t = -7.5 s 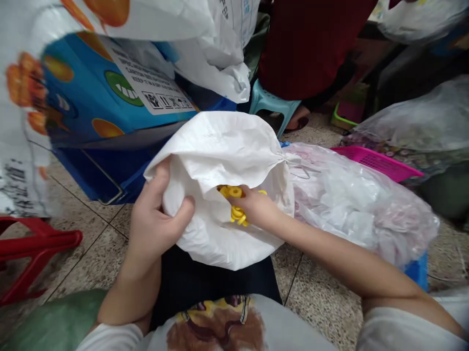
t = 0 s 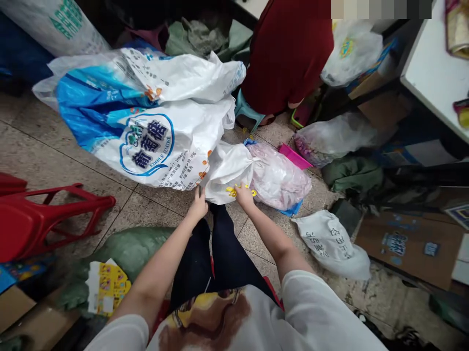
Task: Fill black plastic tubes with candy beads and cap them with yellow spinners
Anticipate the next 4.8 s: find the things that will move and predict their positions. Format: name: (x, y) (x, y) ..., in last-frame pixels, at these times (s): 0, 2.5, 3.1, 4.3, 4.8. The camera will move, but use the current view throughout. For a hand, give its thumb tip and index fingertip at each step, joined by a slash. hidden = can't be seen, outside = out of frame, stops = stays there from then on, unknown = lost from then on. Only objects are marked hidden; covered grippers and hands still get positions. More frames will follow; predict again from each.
handful of yellow spinners: (237, 191) outside hidden hidden hidden
left hand: (212, 202)/(210, 192) outside outside outside outside
right hand: (233, 195)/(235, 188) outside outside unknown

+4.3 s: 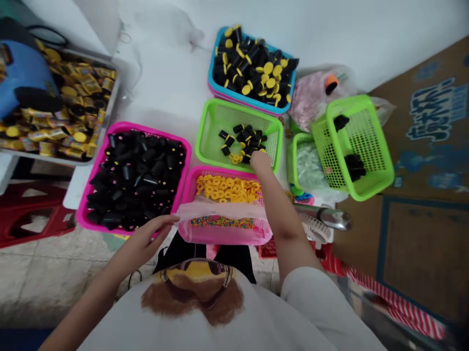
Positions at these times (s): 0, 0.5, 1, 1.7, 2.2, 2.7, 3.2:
clear plastic bag of candy beads: (222, 219) (222, 219) (222, 219) (224, 219) (228, 212) (227, 205) (227, 204)
left hand: (172, 227)/(178, 220) (200, 249)/(211, 250) (177, 279)/(187, 286) (141, 283)/(114, 284) (208, 219)/(213, 203) (203, 198)/(207, 186) (199, 198)/(201, 193)

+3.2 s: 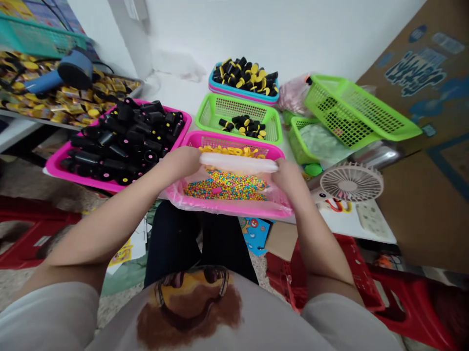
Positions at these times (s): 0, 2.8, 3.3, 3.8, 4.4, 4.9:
left hand: (197, 164)/(199, 163) (204, 164)/(210, 164) (200, 163)/(209, 162) (204, 162)/(210, 160) (222, 172)/(221, 173) (214, 163)/(224, 160)

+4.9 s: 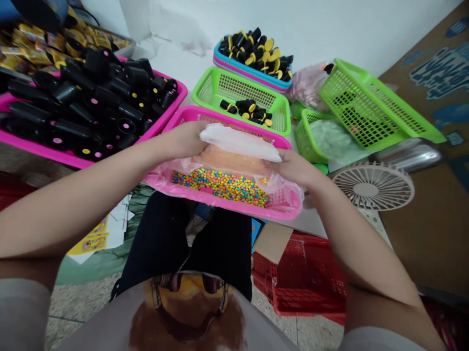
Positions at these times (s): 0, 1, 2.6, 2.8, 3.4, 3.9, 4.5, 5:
clear plastic bag of candy beads: (227, 173) (225, 174) (226, 180) (226, 180) (226, 181) (225, 179) (226, 178) (223, 181)
right hand: (259, 164)/(256, 163) (275, 184)/(259, 177) (268, 186)/(264, 175) (267, 185)/(271, 185) (273, 183)/(272, 182) (273, 184)/(264, 175) (269, 172)/(261, 169) (256, 170)/(256, 180)

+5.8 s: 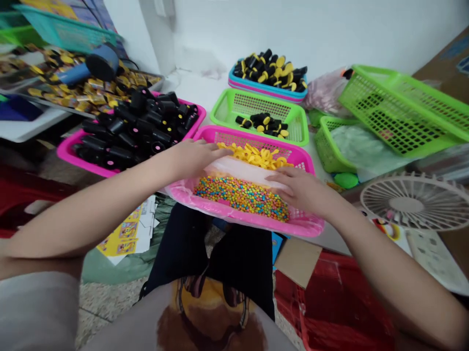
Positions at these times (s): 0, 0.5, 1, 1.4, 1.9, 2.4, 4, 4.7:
clear plastic bag of candy beads: (240, 189) (252, 198) stops
pair of black plastic tubes: hidden hidden hidden (156, 134) (96, 100) (190, 168) (197, 185) (224, 186)
left hand: (208, 170)/(230, 154) (138, 138)/(154, 125) (138, 124)/(143, 113) (166, 136)/(159, 132) (125, 119)/(120, 100) (211, 180)/(208, 156) (210, 193)/(203, 159) (233, 191)/(235, 179)

